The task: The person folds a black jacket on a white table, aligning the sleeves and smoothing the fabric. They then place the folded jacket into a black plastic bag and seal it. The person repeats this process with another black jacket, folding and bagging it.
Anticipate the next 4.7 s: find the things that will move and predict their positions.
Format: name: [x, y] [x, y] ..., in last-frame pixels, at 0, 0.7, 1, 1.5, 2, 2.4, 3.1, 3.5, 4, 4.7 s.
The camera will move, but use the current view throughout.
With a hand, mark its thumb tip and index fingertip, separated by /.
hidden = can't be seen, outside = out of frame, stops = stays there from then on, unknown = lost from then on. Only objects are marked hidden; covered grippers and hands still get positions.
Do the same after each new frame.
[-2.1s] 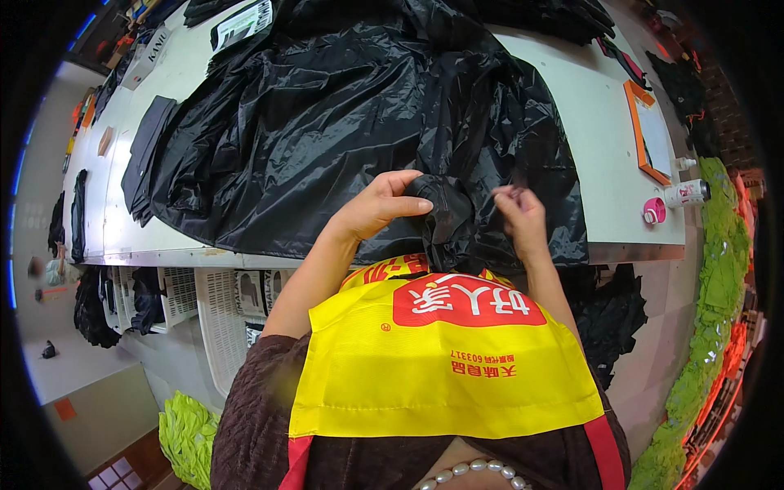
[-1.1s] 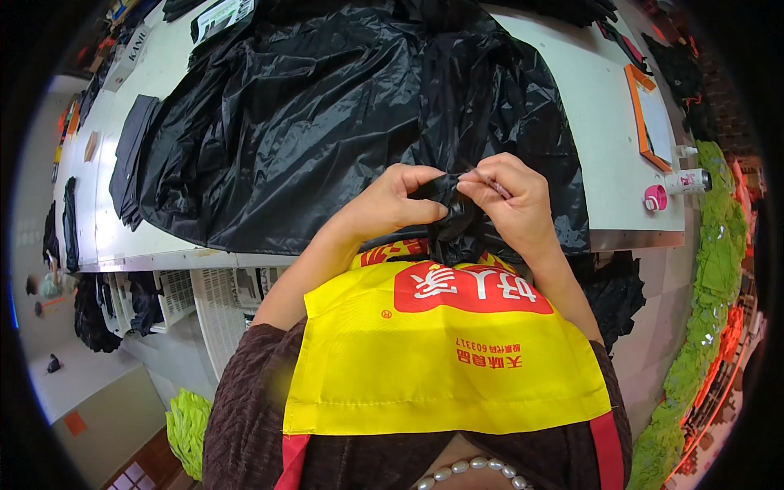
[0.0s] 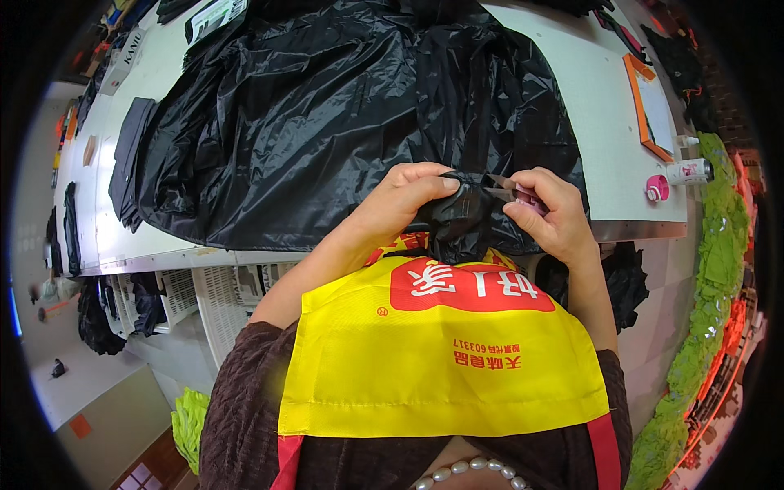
black jacket: [361, 129] [363, 130] [361, 131] [372, 129] [372, 128] [374, 121] [424, 109] [432, 112] [408, 109] [322, 126]
pink thread snips: [512, 191] [497, 191] [496, 193] [497, 180] [503, 176] [504, 160] [439, 147] [489, 215] [613, 197] [451, 176]
left hand: [449, 187]/[463, 189] [455, 188]/[469, 191] [454, 191]/[468, 192] [449, 192]/[465, 189] [453, 198]/[462, 184] [435, 145]/[442, 134] [352, 130]/[353, 115] [315, 144]/[321, 130] [462, 225]/[472, 159] [335, 149]/[366, 129]
right hand: [507, 208]/[514, 189] [496, 206]/[499, 193] [503, 200]/[502, 195] [472, 176]/[477, 178] [477, 180]/[482, 173] [481, 176]/[470, 169] [448, 170]/[453, 164] [489, 220]/[506, 219] [587, 190]/[585, 198] [438, 180]/[428, 195]

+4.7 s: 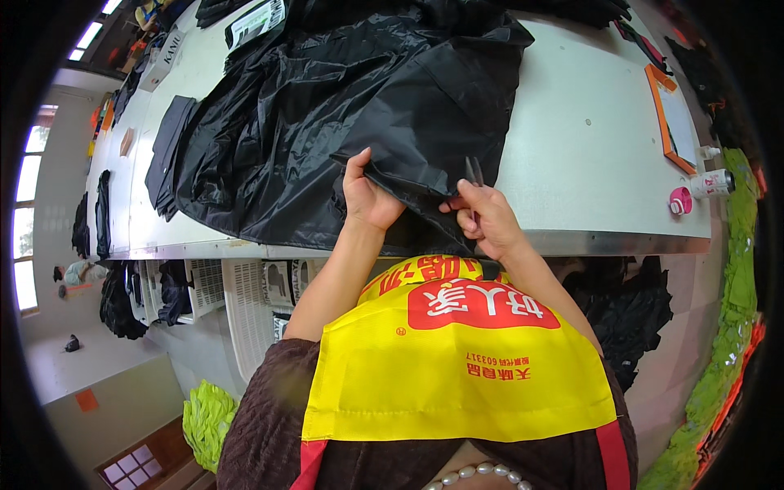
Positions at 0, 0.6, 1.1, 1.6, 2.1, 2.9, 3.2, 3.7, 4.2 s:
black jacket: [355, 129] [363, 133] [366, 123] [369, 120] [371, 120] [377, 124] [379, 125] [370, 93] [301, 131]
pink thread snips: [474, 180] [504, 160] [543, 128] [524, 173] [504, 194] [536, 179] [531, 183] [644, 185] [658, 199]
left hand: [367, 150]/[396, 135] [420, 196]/[382, 156] [471, 199]/[480, 193] [488, 194]/[497, 186] [485, 168]/[501, 174] [490, 170]/[501, 180] [494, 177]/[505, 186] [386, 257]/[395, 256] [306, 249]/[288, 243]
right hand: [462, 183]/[452, 198] [483, 172]/[478, 186] [518, 139]/[522, 138] [497, 177]/[507, 164] [506, 171]/[507, 167] [534, 192]/[546, 172] [529, 191]/[539, 175] [627, 186]/[646, 179] [509, 156]/[513, 137]

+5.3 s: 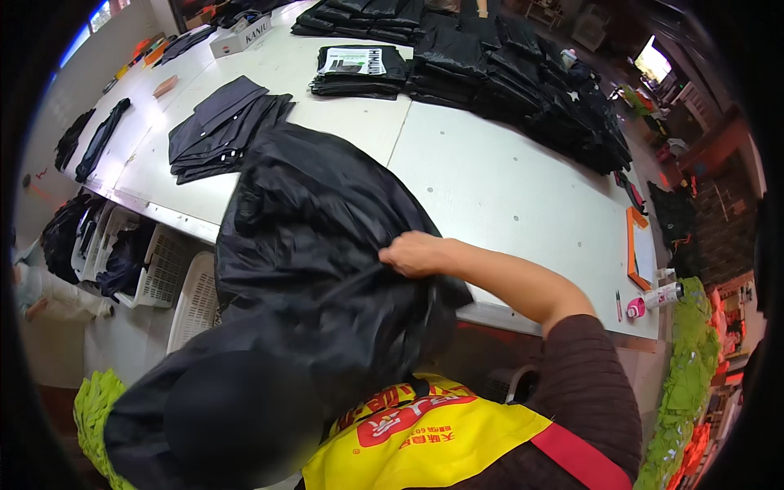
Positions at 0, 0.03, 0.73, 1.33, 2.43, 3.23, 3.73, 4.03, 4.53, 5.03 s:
black jacket: [312, 288] [313, 292] [408, 155] [445, 155] [427, 191] [455, 146] [422, 185] [419, 199] [408, 195] [404, 190]
left hand: [151, 440]/[140, 422] [146, 433]/[136, 416] outside/[269, 2] [395, 223]/[383, 198] [441, 163]/[437, 167] [493, 65]/[492, 60] [468, 264]/[458, 269] [477, 279]/[470, 285] [475, 281]/[478, 281] [471, 265]/[472, 280]
right hand: [398, 264]/[395, 259] [407, 277]/[405, 272] [633, 87]/[625, 97] [490, 258]/[506, 236] [491, 253]/[485, 252] [461, 252]/[468, 263] [476, 245]/[470, 231] [476, 235]/[476, 223] [476, 267]/[476, 262] [475, 267]/[477, 268]

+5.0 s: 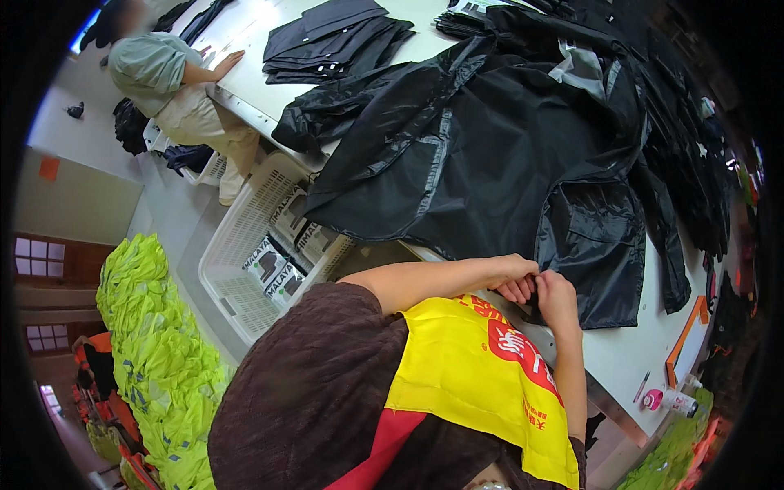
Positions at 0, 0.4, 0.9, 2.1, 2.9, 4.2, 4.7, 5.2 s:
black jacket: [502, 165] [550, 170] [547, 174] [516, 162] [477, 144] [530, 166] [555, 178] [557, 187]
black pen: hidden [692, 354] [692, 354] [685, 310] [444, 82] [646, 235] [696, 353] hidden
left hand: [537, 273]/[531, 289] [517, 264]/[513, 276] [519, 274]/[508, 279] [524, 281]/[511, 291] [524, 289]/[515, 289] [511, 286]/[508, 284] [502, 279]/[499, 277] [517, 271]/[513, 278]
right hand: [540, 280]/[542, 281] [514, 285]/[516, 280] [585, 315]/[585, 315] [671, 318]/[669, 320] [480, 150]/[479, 144] [611, 253]/[608, 250] [685, 365]/[688, 367] [518, 424]/[509, 422]

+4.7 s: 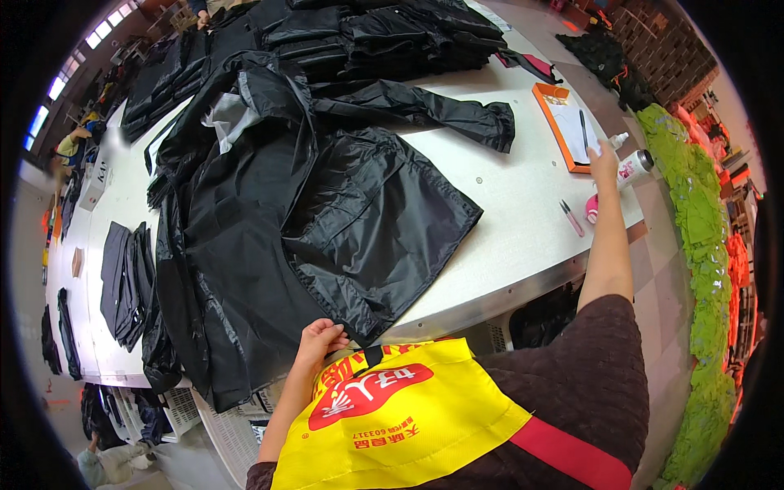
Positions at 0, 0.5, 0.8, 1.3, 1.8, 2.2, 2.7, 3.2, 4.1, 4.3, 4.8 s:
black jacket: [288, 220] [292, 226] [265, 258] [261, 261] [242, 279] [244, 283] [199, 328] [268, 254] stops
left hand: [340, 326]/[336, 327] [337, 312]/[343, 318] [340, 303]/[345, 310] [351, 310]/[349, 307] [345, 309]/[348, 300] [217, 370]/[208, 367] [124, 381]/[125, 376] [321, 310]/[298, 292] [287, 317]/[297, 307] [306, 320]/[315, 312] [310, 319]/[319, 316]
right hand: [591, 151]/[597, 147] [527, 353]/[521, 359] [467, 368]/[463, 377] [459, 338]/[461, 347] [354, 282]/[351, 293] [360, 277]/[349, 278] [358, 255]/[339, 243] [307, 288]/[299, 291] [297, 279]/[291, 279] [304, 282]/[300, 278] [332, 285]/[331, 279]

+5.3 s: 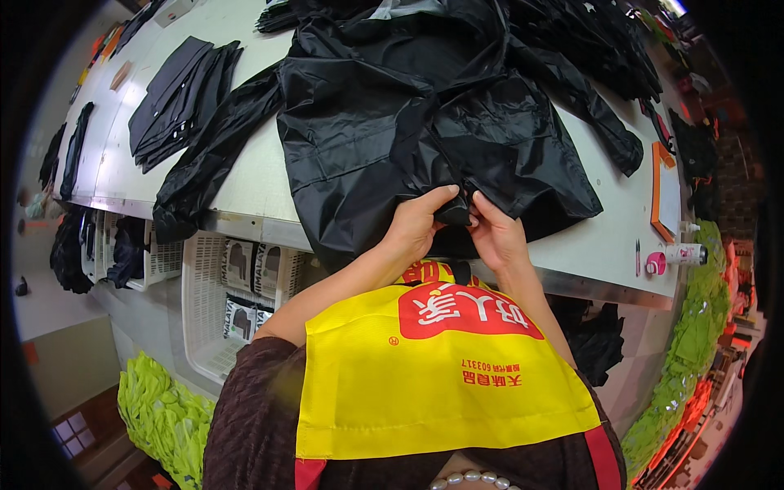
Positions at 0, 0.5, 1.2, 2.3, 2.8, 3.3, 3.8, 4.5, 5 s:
black jacket: [429, 122] [427, 123] [424, 130] [422, 125] [425, 129] [426, 127] [430, 128] [441, 111] [411, 113]
left hand: [451, 188]/[461, 191] [454, 188]/[462, 191] [455, 183]/[463, 187] [459, 188]/[459, 178] [455, 195]/[463, 201] [452, 186]/[459, 191] [455, 200]/[460, 208] [438, 224]/[434, 234] [359, 225]/[334, 230]
right hand: [479, 194]/[480, 187] [474, 194]/[479, 184] [479, 190]/[480, 177] [474, 191]/[478, 174] [470, 194]/[471, 189] [469, 199]/[469, 198] [456, 212]/[457, 215] [450, 202]/[451, 198] [593, 143]/[603, 117]

